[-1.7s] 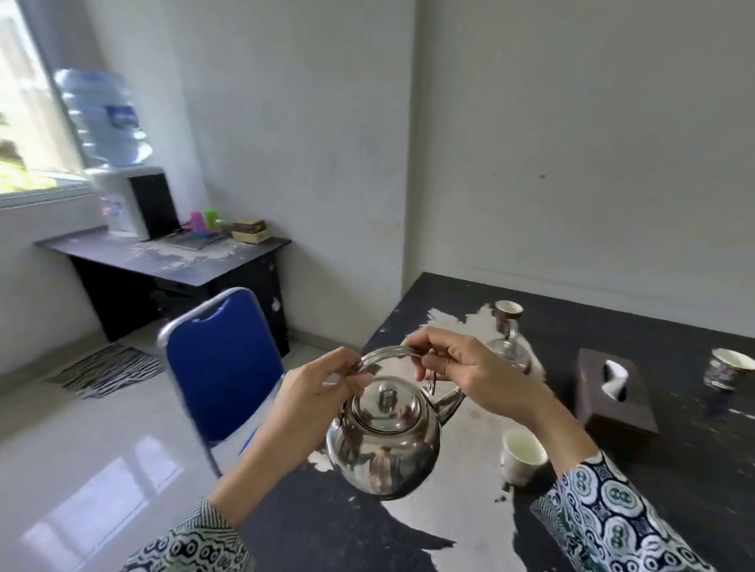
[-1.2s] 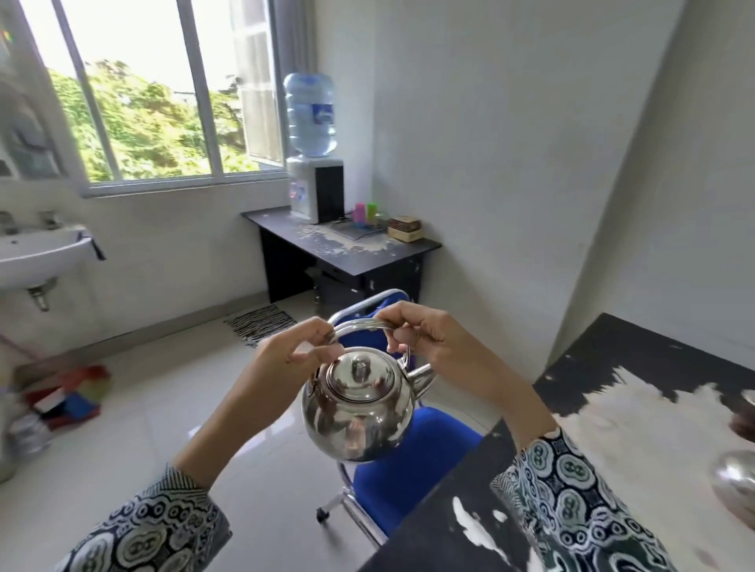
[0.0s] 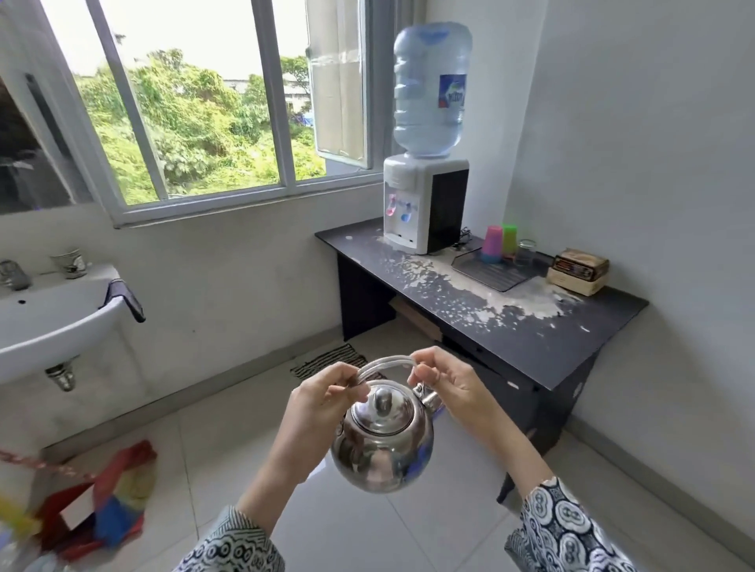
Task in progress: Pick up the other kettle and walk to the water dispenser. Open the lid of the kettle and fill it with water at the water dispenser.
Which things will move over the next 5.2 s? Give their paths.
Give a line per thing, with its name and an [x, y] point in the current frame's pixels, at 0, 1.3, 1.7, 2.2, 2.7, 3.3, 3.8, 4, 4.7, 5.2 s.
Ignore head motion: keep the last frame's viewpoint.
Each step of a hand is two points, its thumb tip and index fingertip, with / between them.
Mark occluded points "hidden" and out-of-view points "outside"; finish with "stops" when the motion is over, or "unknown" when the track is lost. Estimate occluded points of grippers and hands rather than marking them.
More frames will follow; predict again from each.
stainless steel kettle: [382, 439] [354, 225] [368, 230] stops
round steel kettle lid: [383, 408] [354, 209] [370, 216] stops
left hand: [371, 390]/[366, 396] [354, 215]/[352, 212] [368, 223]/[368, 218] [369, 225]/[367, 222] [366, 223]/[373, 220] [367, 230]/[374, 218] [368, 232]/[374, 219] [368, 232]/[374, 219] [368, 221]/[375, 222] [371, 225]/[378, 221]
right hand: [413, 367]/[404, 368] [359, 228]/[361, 218] [366, 230]/[373, 227] [369, 233]/[375, 232] [369, 233]/[376, 227] stops

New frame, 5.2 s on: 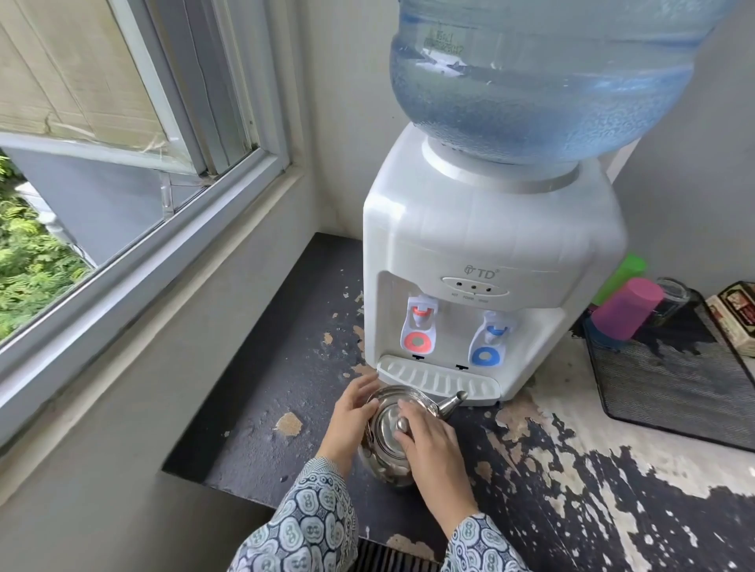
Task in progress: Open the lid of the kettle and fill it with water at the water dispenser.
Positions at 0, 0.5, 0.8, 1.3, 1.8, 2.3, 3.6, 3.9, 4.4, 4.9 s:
stainless steel kettle: [395, 438] [398, 436] [397, 436] [399, 435] [400, 439] [403, 439] [392, 433] [394, 431] [390, 421] [414, 386]
round steel kettle lid: [400, 425] [399, 429] [398, 428] [398, 425] [407, 413] [470, 448] stops
left hand: [378, 402]/[385, 376] [418, 460]/[392, 405] [414, 457]/[387, 404] [415, 458]/[387, 406] [412, 462]/[392, 410] [415, 469]/[392, 408] [374, 415]/[344, 406] [386, 414]/[360, 391] [378, 405]/[358, 387] [372, 429]/[379, 371]
right hand: [391, 436]/[395, 403] [398, 426]/[390, 398] [398, 426]/[388, 401] [402, 422]/[389, 401] [415, 395]/[407, 404] [468, 448]/[470, 444] [404, 396]/[408, 385] [405, 417]/[413, 402] [409, 411]/[417, 393] [433, 383]/[446, 382]

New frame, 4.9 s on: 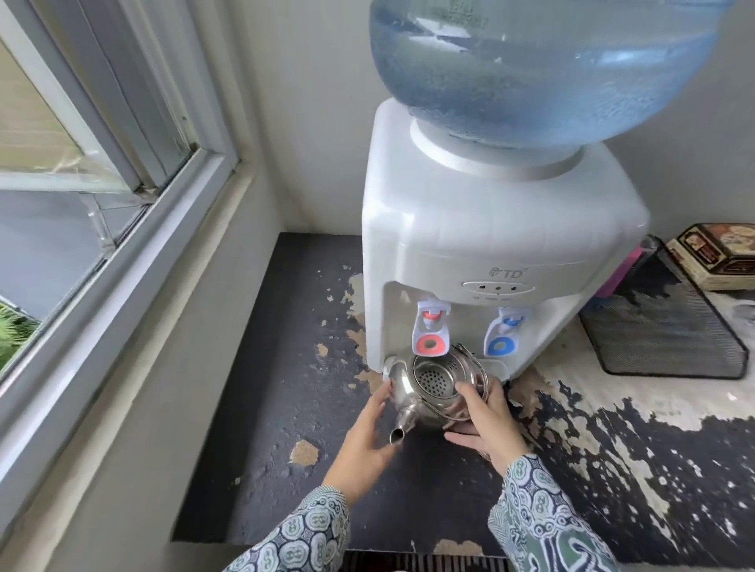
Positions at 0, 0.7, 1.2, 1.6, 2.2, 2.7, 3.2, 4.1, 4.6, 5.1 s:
stainless steel kettle: [434, 389] [421, 381] stops
red dispenser tap lever: [431, 344] [431, 344] [431, 351] [443, 339] stops
left hand: [401, 444]/[395, 382] [385, 373]/[387, 376] stops
right hand: [453, 382]/[463, 378] [448, 382]/[459, 377] [440, 340]/[463, 360] [450, 317]/[454, 347] [451, 313]/[457, 345] [457, 317]/[470, 349] [457, 319]/[470, 348] [458, 321]/[466, 348] [464, 322]/[465, 347] [465, 324]/[461, 346]

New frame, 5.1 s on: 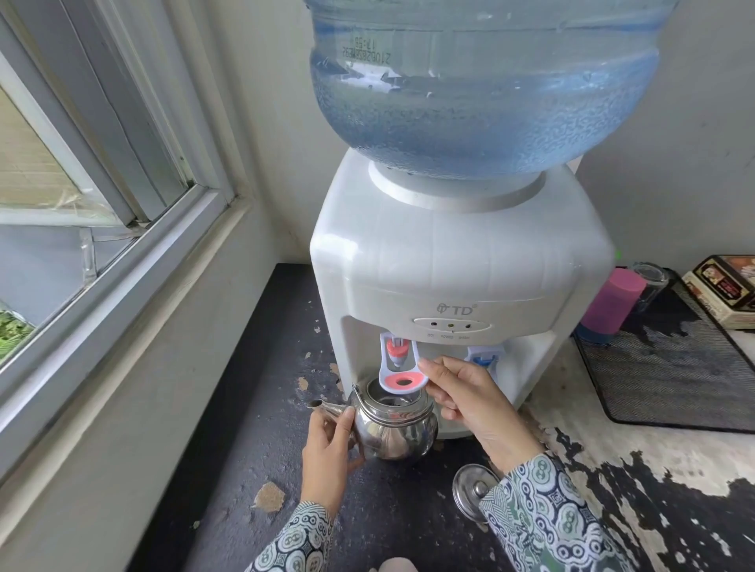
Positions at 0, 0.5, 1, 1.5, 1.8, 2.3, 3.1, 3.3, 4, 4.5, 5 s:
stainless steel kettle: [394, 423] [394, 426] [392, 426] [385, 453] [385, 481] [383, 485] stops
round steel kettle lid: [477, 492] [477, 492] [477, 492] [477, 492] [477, 492] [474, 494] [374, 475] [376, 474] [380, 473] [381, 481] [382, 483]
red dispenser tap lever: [403, 381] [399, 397] [398, 383] stops
left hand: [349, 412]/[350, 420] [349, 413]/[349, 420] [349, 415]/[349, 422] [336, 451]/[342, 443] [337, 484]/[341, 465] [335, 496]/[335, 475] [349, 498]/[360, 444] [370, 493]/[362, 447] [374, 491]/[368, 445] [373, 558]/[366, 451] [375, 545]/[366, 450]
right hand: [418, 363]/[420, 387] [407, 390]/[418, 400] [420, 393]/[429, 380] [412, 455]/[418, 416] [417, 497]/[417, 447] [473, 498]/[477, 483] [376, 490]/[377, 465] [373, 483]/[378, 461] [373, 480]/[373, 454] [389, 519]/[383, 455] [397, 538]/[384, 459]

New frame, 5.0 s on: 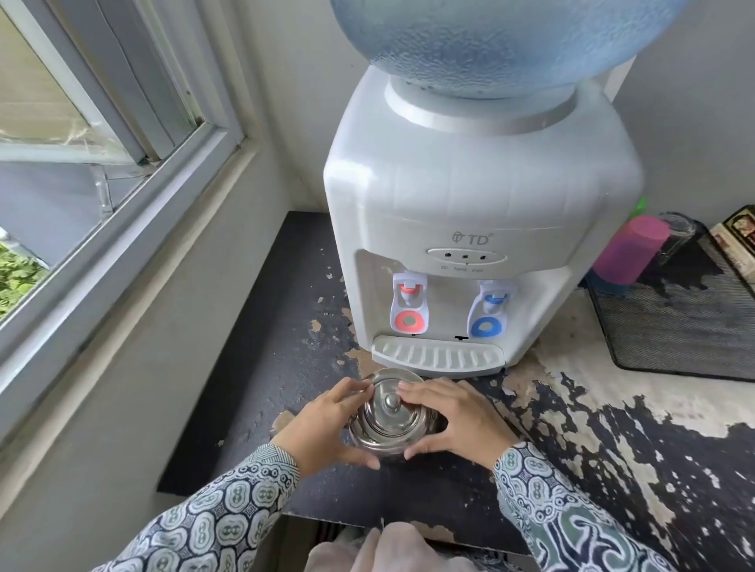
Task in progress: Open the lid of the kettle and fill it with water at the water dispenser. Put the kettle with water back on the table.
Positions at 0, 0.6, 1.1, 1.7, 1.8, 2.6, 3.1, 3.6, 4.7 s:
stainless steel kettle: [390, 416] [392, 421] [402, 452] outside outside hidden hidden hidden hidden
round steel kettle lid: [392, 403] [398, 409] [416, 487] hidden hidden hidden hidden hidden hidden
left hand: [384, 462]/[376, 383] [370, 405]/[374, 386] [374, 412]/[358, 418] outside outside unknown
right hand: [403, 455]/[393, 390] [396, 401]/[396, 380] [416, 417]/[436, 431] outside outside unknown

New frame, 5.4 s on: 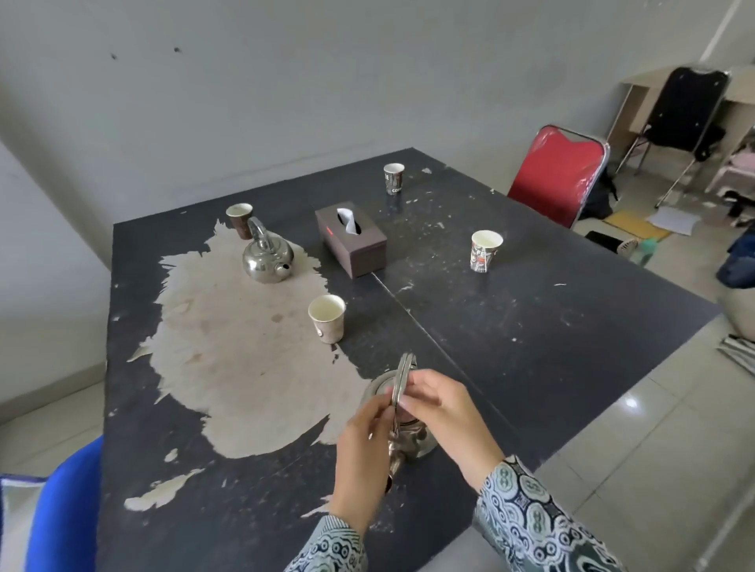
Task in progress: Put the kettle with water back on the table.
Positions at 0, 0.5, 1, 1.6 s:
stainless steel kettle: [401, 419] [463, 303] [446, 218] [431, 201]
round steel kettle lid: [398, 399] [461, 287] [442, 209] [426, 194]
left hand: [392, 407]/[411, 395] [455, 285]/[457, 278] [441, 238]/[444, 217] [426, 230]/[430, 206]
right hand: [401, 399]/[390, 387] [456, 272]/[447, 268] [451, 196]/[442, 193] [435, 189]/[429, 185]

